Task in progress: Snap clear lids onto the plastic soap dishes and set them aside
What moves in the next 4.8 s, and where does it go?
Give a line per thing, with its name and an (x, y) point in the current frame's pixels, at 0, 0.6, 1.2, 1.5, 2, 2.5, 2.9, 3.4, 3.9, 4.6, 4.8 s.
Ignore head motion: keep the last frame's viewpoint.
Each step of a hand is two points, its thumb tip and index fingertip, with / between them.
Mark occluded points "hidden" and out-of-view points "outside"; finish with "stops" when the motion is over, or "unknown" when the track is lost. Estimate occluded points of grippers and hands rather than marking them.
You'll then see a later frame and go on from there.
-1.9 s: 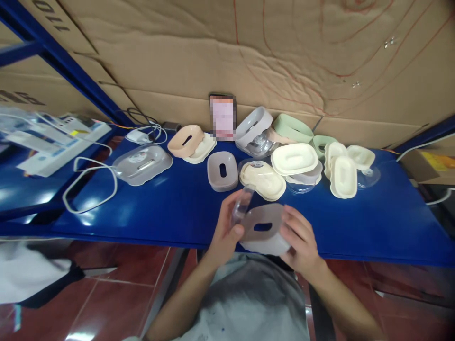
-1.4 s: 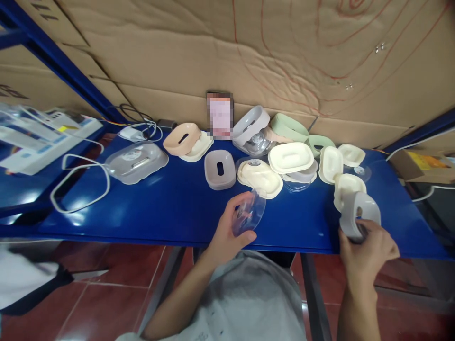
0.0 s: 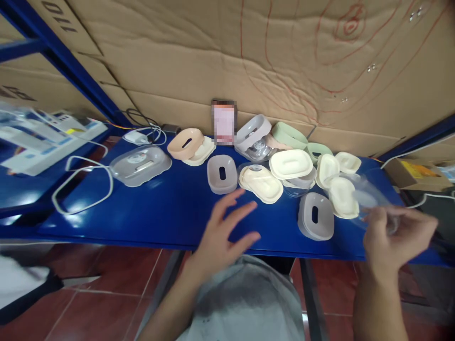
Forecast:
clear plastic lid: (370, 202) (332, 178) (329, 179) stops
clear plastic lid: (140, 162) (143, 169) (210, 225) (244, 236) (229, 178) (223, 168) (221, 163) stops
gray slotted soap dish: (141, 168) (145, 174) (214, 231) (247, 250) (259, 247) (257, 244) (255, 240) (248, 233) (301, 141) (321, 144) (323, 148)
cream soap dish tray: hidden hidden hidden hidden (260, 245) (258, 243) (255, 238) (249, 232) (256, 233) stops
left hand: (255, 232)/(255, 204) (152, 181)/(138, 164) (212, 244)/(204, 221) (246, 246)/(245, 229) (234, 199)/(231, 180) (235, 183)/(231, 161) (245, 265)/(248, 216) (247, 258)/(239, 217) (246, 253)/(252, 232) (252, 250)/(252, 231) (253, 250)/(250, 234)
right hand: (372, 208)/(392, 211) (336, 182)/(339, 173) (295, 255)/(311, 256) (258, 248)/(247, 247) (281, 249)/(264, 244) (268, 253)/(260, 241) (260, 259)/(256, 234) (254, 254)/(247, 234) (307, 157)/(306, 148) (325, 163)/(327, 148) (325, 163)/(326, 153)

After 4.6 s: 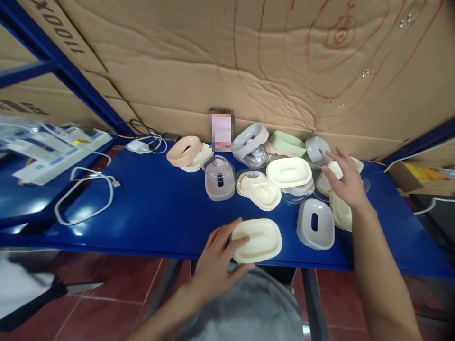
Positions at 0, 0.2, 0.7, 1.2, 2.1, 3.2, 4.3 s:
gray slotted soap dish: (316, 224) (316, 224) (316, 224) (316, 224) (316, 224) (255, 231) (263, 232)
cream soap dish tray: (341, 212) (341, 212) (341, 212) (341, 212) (341, 212) (334, 204) (255, 228)
cream soap dish tray: (257, 241) (257, 240) (256, 239) (277, 206) (306, 144) stops
left hand: (249, 259)/(248, 239) (250, 260)/(247, 242) (248, 263)/(243, 242) (245, 249)/(239, 220) (244, 240)/(250, 234) (242, 252)/(246, 242) (249, 253)/(255, 236)
right hand: (323, 168)/(326, 153) (324, 168)/(325, 158) (313, 198)/(303, 181) (295, 222)/(275, 220) (311, 159)/(312, 145) (322, 210)/(344, 191) (277, 253)/(276, 226)

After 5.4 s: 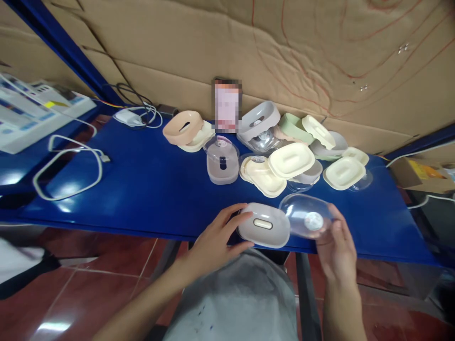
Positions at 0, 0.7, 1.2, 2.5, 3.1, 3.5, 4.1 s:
gray slotted soap dish: (264, 225) (258, 227) (258, 230) (156, 191) stops
clear plastic lid: (306, 216) (259, 224) (260, 226) (157, 185) stops
cream soap dish tray: (291, 159) (291, 159) (291, 159) (257, 223) stops
gray slotted soap dish: (308, 173) (308, 173) (308, 173) (305, 165) (284, 211) (257, 224) (257, 227)
left hand: (249, 241)/(252, 215) (250, 246)/(249, 213) (250, 244)/(251, 216) (244, 241)/(247, 234) (241, 240)/(247, 208) (242, 243)/(249, 220) (240, 245)/(252, 219)
right hand: (334, 221)/(326, 205) (283, 229)/(275, 211) (283, 230)/(276, 210) (299, 191)/(300, 174) (297, 236)/(292, 227) (275, 245)/(263, 236) (301, 210)/(310, 190)

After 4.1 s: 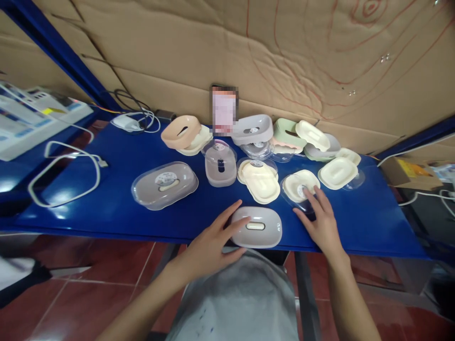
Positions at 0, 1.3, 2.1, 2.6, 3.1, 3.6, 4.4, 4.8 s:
gray slotted soap dish: (220, 167) (220, 167) (220, 167) (220, 175) (247, 224) stops
gray slotted soap dish: (256, 227) (236, 228) (142, 160) stops
clear plastic lid: (300, 193) (237, 224) (140, 155) stops
cream soap dish tray: (301, 185) (301, 185) (288, 217) (252, 229) (248, 233) (246, 225) (243, 221) hidden
clear plastic lid: (257, 170) (257, 170) (257, 170) (257, 170) (257, 170) (257, 170) (259, 192) (247, 218)
left hand: (240, 246)/(251, 219) (220, 246)/(224, 215) (172, 215)/(156, 192) (221, 195)/(220, 190) (225, 252)/(232, 243) (235, 242)/(237, 236) (236, 241)/(236, 213) (236, 243)/(236, 206)
right hand: (298, 210)/(307, 191) (271, 240)/(269, 214) (271, 235)/(270, 218) (259, 252)/(237, 244) (262, 240)/(260, 224) (267, 244)/(260, 232) (275, 213)/(275, 196) (264, 240)/(259, 228)

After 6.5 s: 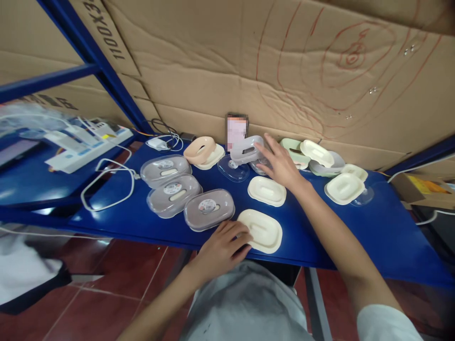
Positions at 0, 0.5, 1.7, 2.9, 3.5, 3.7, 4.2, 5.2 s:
cream soap dish tray: (267, 191) (267, 191) (267, 191) (267, 191) (267, 191) (267, 191) (267, 193) (313, 223)
gray slotted soap dish: (247, 150) (273, 211) (259, 229) (261, 236) (261, 238) (219, 210) (175, 192) (249, 220)
clear plastic lid: (263, 162) (263, 162) (257, 159) (261, 231) (260, 232) (216, 204) (172, 186) (248, 215)
left hand: (248, 245)/(252, 242) (247, 240)/(253, 224) (247, 244)/(246, 238) (248, 251)/(250, 217) (248, 255)/(248, 224) (212, 229)/(194, 204) (180, 210)/(146, 184) (243, 236)/(239, 214)
right hand: (258, 163)/(256, 146) (292, 236)/(288, 227) (255, 176)/(261, 158) (266, 260)/(262, 236) (270, 263)/(275, 229) (273, 248)/(281, 217) (269, 229)/(272, 203) (318, 247)/(315, 237)

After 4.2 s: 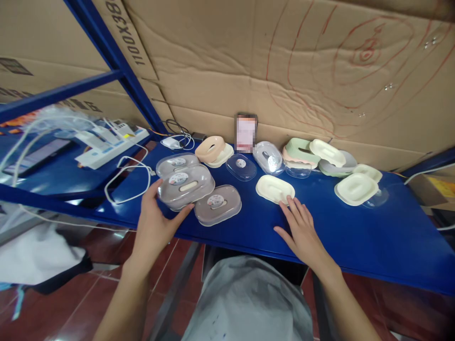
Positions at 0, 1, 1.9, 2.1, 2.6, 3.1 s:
cream soap dish tray: (275, 189) (320, 221) (278, 230) (276, 229) stops
gray slotted soap dish: (187, 188) (256, 217) (248, 197) stops
clear plastic lid: (184, 182) (256, 212) (247, 193) stops
green slotted soap dish: (301, 152) (301, 152) (301, 152) (301, 152) (305, 137) (299, 217)
left hand: (191, 205)/(161, 179) (250, 232)/(247, 211) (263, 245)/(267, 242) (262, 244)/(265, 243) (262, 246)/(265, 243) (262, 244)/(268, 222)
right hand: (276, 226)/(279, 201) (327, 246)/(323, 236) (266, 174)/(271, 156) (267, 172)/(270, 157) (307, 140)/(309, 132) (300, 239)/(299, 223)

